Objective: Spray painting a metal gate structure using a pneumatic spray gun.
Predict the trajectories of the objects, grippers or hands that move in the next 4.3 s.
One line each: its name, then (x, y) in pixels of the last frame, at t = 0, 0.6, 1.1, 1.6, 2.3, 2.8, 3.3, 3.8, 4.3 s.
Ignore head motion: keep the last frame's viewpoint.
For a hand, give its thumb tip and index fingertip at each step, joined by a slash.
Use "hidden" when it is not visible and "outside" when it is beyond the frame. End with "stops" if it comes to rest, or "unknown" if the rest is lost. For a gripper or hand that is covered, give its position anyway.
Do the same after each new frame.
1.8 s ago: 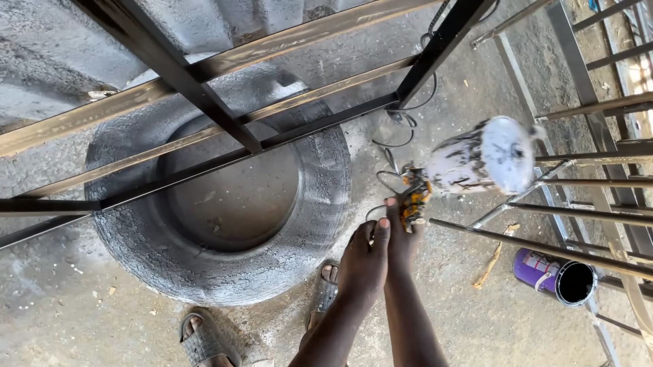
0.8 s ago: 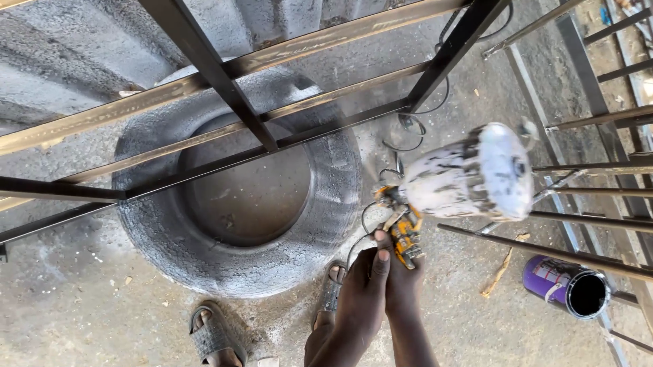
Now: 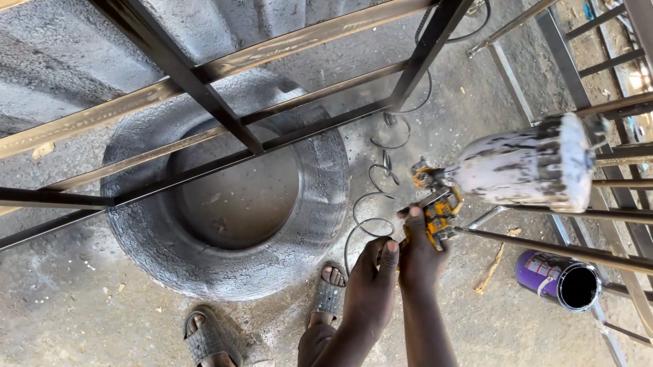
orange spray gun with white paint cup: (474, 178) (405, 175) (483, 165) (372, 172) (387, 181) (211, 204) (94, 235) (223, 234) (173, 234)
coiled black air hose: (380, 175) (368, 171) (370, 179) (323, 232) (327, 162) (251, 236) (180, 263) (226, 275) (214, 268)
left hand: (392, 244)/(395, 248) (381, 246)/(388, 246) (382, 232)/(390, 236) (341, 247)/(357, 247) (305, 240)/(321, 231) (165, 286)/(188, 272) (60, 324)/(102, 303) (121, 317)/(169, 293) (101, 330)/(155, 314)
right hand: (414, 209)/(415, 206) (377, 226)/(375, 234) (423, 197)/(418, 201) (340, 230)/(335, 233) (336, 222)/(334, 224) (190, 266)/(218, 256) (97, 304)/(115, 289) (220, 268)/(235, 262) (172, 291)/(185, 293)

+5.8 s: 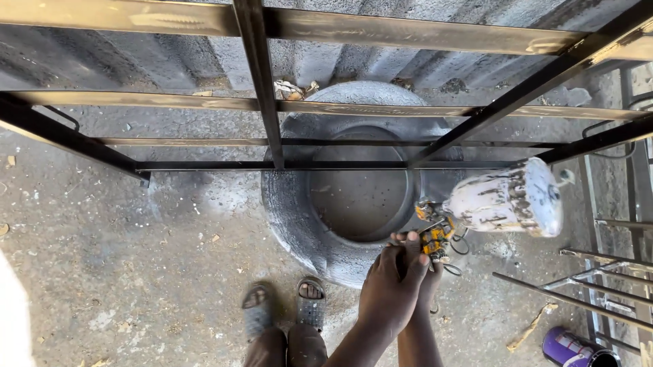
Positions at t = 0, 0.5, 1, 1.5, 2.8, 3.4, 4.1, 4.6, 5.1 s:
orange spray gun with white paint cup: (471, 207) (369, 199) (207, 187) (171, 186) (164, 194) (283, 239) (216, 208) (266, 231) (170, 202)
coiled black air hose: (459, 245) (409, 252) (302, 261) (256, 294) (253, 210) (294, 191) (312, 194) (192, 225) (258, 187)
left hand: (423, 257)/(408, 254) (336, 265)/(325, 253) (150, 254)/(171, 247) (86, 251)/(119, 247) (100, 258)/(130, 256) (188, 273)/(207, 269) (147, 274)/(171, 263) (147, 284)/(187, 277) (65, 286)/(107, 280)
right hand: (433, 252)/(407, 235) (326, 245)/(322, 250) (167, 238)/(170, 250) (160, 249)/(166, 243) (150, 261)/(163, 261) (227, 272)/(225, 266) (174, 267)/(201, 252) (210, 262)/(213, 259) (109, 264)/(116, 261)

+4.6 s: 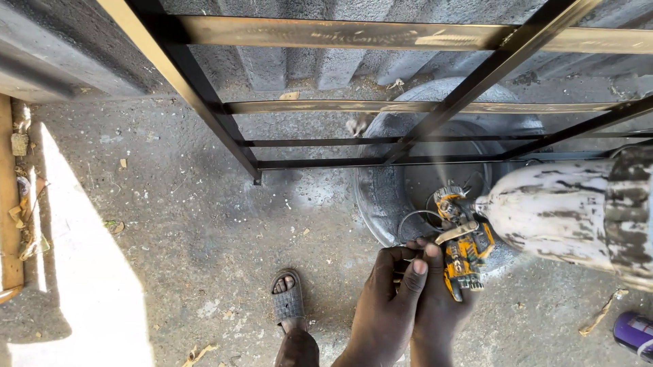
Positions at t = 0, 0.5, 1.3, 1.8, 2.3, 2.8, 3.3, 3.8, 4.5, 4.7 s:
orange spray gun with white paint cup: (515, 216) (422, 194) (435, 198) (461, 217) (369, 194) (536, 243) (485, 198) outside (647, 177) (594, 168)
coiled black air hose: (416, 214) (577, 176) (583, 170) (626, 152) (508, 190) (425, 219) outside (548, 217) (557, 222) outside
left hand: (422, 263)/(418, 259) (346, 266)/(349, 262) (360, 268)/(364, 273) (378, 280)/(379, 285) (316, 277)/(325, 280) (424, 288)/(419, 285) (429, 278)/(425, 276) (587, 160)/(584, 149) (628, 8)/outside (632, 3)/(557, 16)
right hand: (431, 246)/(426, 244) (353, 248)/(358, 245) (373, 249)/(367, 249) (391, 261)/(388, 256) (324, 260)/(324, 252) (432, 258)/(422, 258) (428, 261)/(420, 254) (600, 240)/(605, 228) (582, 231)/(564, 224) (549, 232)/(539, 224)

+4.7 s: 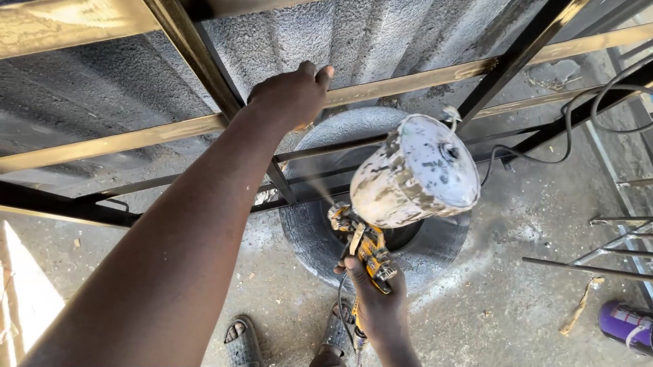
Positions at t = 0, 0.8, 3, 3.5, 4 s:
orange spray gun with white paint cup: (386, 196) (556, 226) hidden outside outside
coiled black air hose: (490, 165) (423, 199) hidden (615, 198) (614, 203)
left hand: (331, 69)/(311, 79) (295, 107)/(301, 98) (444, 37)/(409, 64) (392, 48)/(373, 68) (427, 48)/(421, 77)
right hand: (351, 262)/(350, 254) (479, 252)/(479, 245) unknown

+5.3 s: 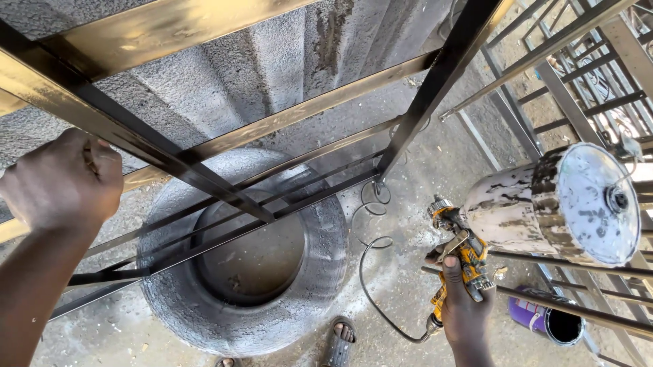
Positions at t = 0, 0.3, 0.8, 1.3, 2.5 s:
orange spray gun with white paint cup: (502, 219) (455, 222) (359, 249) (463, 217) (417, 235)
coiled black air hose: (369, 219) (364, 218) (318, 298) (340, 228) (335, 238)
left hand: (87, 152)/(86, 174) (93, 146)/(92, 169) (89, 146)/(95, 163) stops
right hand: (449, 260)/(449, 249) (415, 270)/(412, 263) (347, 299)/(349, 289) (417, 260)/(413, 251) (386, 284)/(387, 276)

